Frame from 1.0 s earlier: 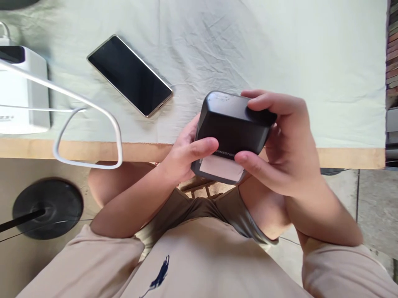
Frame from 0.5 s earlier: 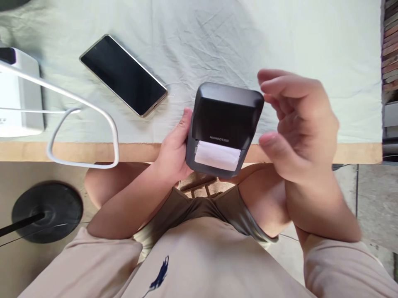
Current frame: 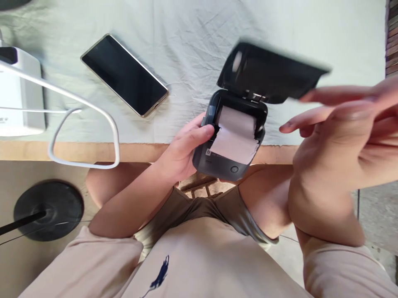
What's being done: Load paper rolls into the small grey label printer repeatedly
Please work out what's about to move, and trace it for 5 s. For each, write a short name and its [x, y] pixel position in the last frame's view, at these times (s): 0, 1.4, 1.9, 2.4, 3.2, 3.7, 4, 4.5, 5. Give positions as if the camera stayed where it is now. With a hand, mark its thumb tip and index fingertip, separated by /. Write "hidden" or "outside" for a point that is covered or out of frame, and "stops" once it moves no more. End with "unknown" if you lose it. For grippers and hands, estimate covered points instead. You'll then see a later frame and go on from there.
grey label printer: [231, 135] [212, 124] [196, 112] [205, 116] [208, 116] [213, 117] [210, 116] [213, 119] [217, 127]
white paper roll with narrow core: [236, 131] [300, 80] [294, 85] stops
white paper roll with wide black core: hidden [251, 118] [251, 118] [252, 115] [266, 114] [279, 118] [272, 122] [281, 103] [236, 122]
left hand: [227, 121]/[225, 125] [174, 102]/[189, 113] [167, 95]/[185, 103] [172, 104]/[196, 104] [175, 105]/[188, 101] [181, 108]/[192, 105] [166, 104]/[188, 104] [178, 106]/[197, 108] [208, 118]/[216, 111]
right hand: [262, 124]/[264, 84] [285, 91]/[298, 67] [228, 137]/[225, 106] [261, 119]/[252, 98] [244, 134]/[257, 103] [247, 119]/[282, 111] [242, 130]/[276, 115] [280, 96]/[274, 89] [234, 139]/[241, 133]

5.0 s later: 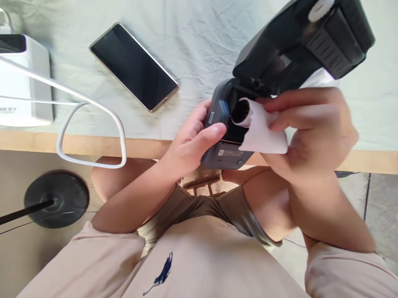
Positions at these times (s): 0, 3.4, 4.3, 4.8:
grey label printer: [229, 124] [236, 130] [228, 125] [223, 123]
white paper roll with narrow core: [320, 79] [320, 79] [320, 79] [310, 81]
white paper roll with wide black core: [255, 120] [249, 132] [277, 103] [269, 100]
left hand: [221, 114]/[228, 108] [230, 119]/[234, 99] unknown
right hand: [248, 139]/[255, 133] [251, 142]/[250, 119] [260, 116]/[270, 97] [285, 82]/[304, 69]

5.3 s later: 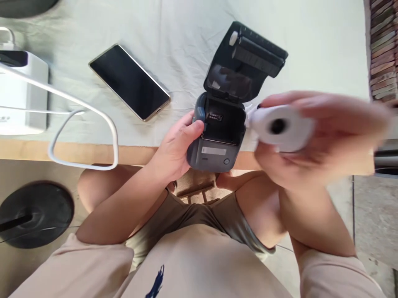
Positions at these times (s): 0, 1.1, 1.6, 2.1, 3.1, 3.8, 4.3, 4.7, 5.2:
grey label printer: [217, 132] [209, 134] [214, 134] [215, 136] [215, 135] [213, 142] [214, 132] stops
white paper roll with narrow core: [280, 127] [213, 135] [213, 156] [209, 168] [220, 137] [230, 143] [305, 102] [277, 113] [277, 113]
white paper roll with wide black core: [250, 112] [250, 112] [250, 112] [250, 112] [250, 112] [250, 112] [250, 112] [250, 112] [288, 106]
left hand: [209, 114]/[214, 118] [208, 117]/[208, 123] [217, 146]/[208, 126] [209, 136]/[214, 116] [205, 111]/[216, 122] [217, 128]/[220, 123] [191, 108]/[209, 116] [193, 103]/[213, 118] [186, 115]/[207, 119]
right hand: [221, 136]/[226, 99] [220, 146]/[219, 148] [283, 111]/[278, 53] [219, 143]/[221, 98] [260, 120]/[271, 130] [239, 150]/[231, 126] [276, 116]/[297, 94] [245, 130]/[259, 100] [287, 111]/[284, 88]

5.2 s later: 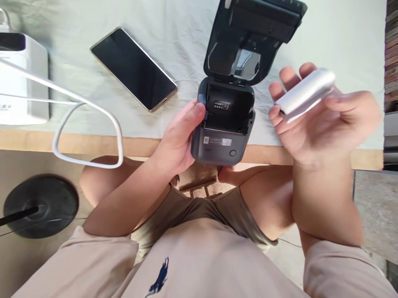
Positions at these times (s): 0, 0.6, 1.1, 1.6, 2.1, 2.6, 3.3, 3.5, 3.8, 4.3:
grey label printer: [224, 121] [225, 124] [225, 124] [232, 125] [229, 124] [229, 124] [233, 131] [225, 123] [223, 123] [221, 121]
white paper roll with narrow core: [291, 101] [291, 101] [291, 101] [291, 101] [291, 101] [291, 101] [291, 101] [291, 101] [291, 101] [297, 96]
white paper roll with wide black core: [305, 94] [256, 111] [229, 122] [228, 154] [228, 153] [224, 147] [250, 134] [359, 92] [275, 112] [257, 113]
left hand: [193, 103]/[217, 108] [222, 108]/[227, 103] [231, 119]/[222, 109] [230, 137]/[222, 100] [209, 92]/[226, 106] [203, 98]/[219, 109] [242, 118]/[229, 119] [217, 99]/[222, 108] [201, 94]/[219, 107] [202, 102]/[215, 101]
right hand: [306, 97]/[302, 72] [250, 128]/[254, 102] [238, 150]/[232, 133] unknown

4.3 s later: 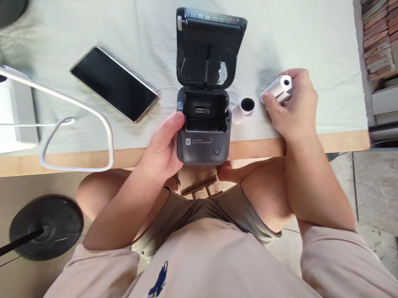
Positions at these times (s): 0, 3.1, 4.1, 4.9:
grey label printer: [203, 124] [213, 135] [206, 126] [206, 126]
white paper roll with narrow core: [277, 89] [219, 127] [327, 72] [279, 89]
left hand: [183, 108]/[194, 106] [205, 120]/[208, 114] [192, 109]/[198, 107] [195, 111]/[199, 106]
right hand: [261, 95]/[278, 80] [242, 121]/[236, 119] [289, 85]/[294, 54] [229, 119]/[229, 101]

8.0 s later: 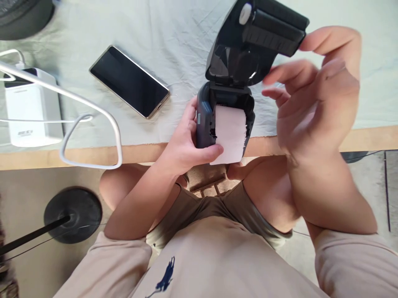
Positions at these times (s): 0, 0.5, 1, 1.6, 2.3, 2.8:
white paper roll with wide black core: [230, 131] [230, 151] [225, 157] [226, 157] [225, 156] [233, 131]
left hand: [223, 149]/[213, 96] [222, 147]/[212, 98] [223, 131]/[214, 103] [207, 98]/[216, 111] [214, 100]/[219, 115] [192, 107]/[203, 102]
right hand: [275, 77]/[274, 67] [302, 65]/[276, 51] [223, 145]/[221, 91] [239, 131]/[242, 80] [228, 138]/[227, 112] [244, 117]/[239, 124]

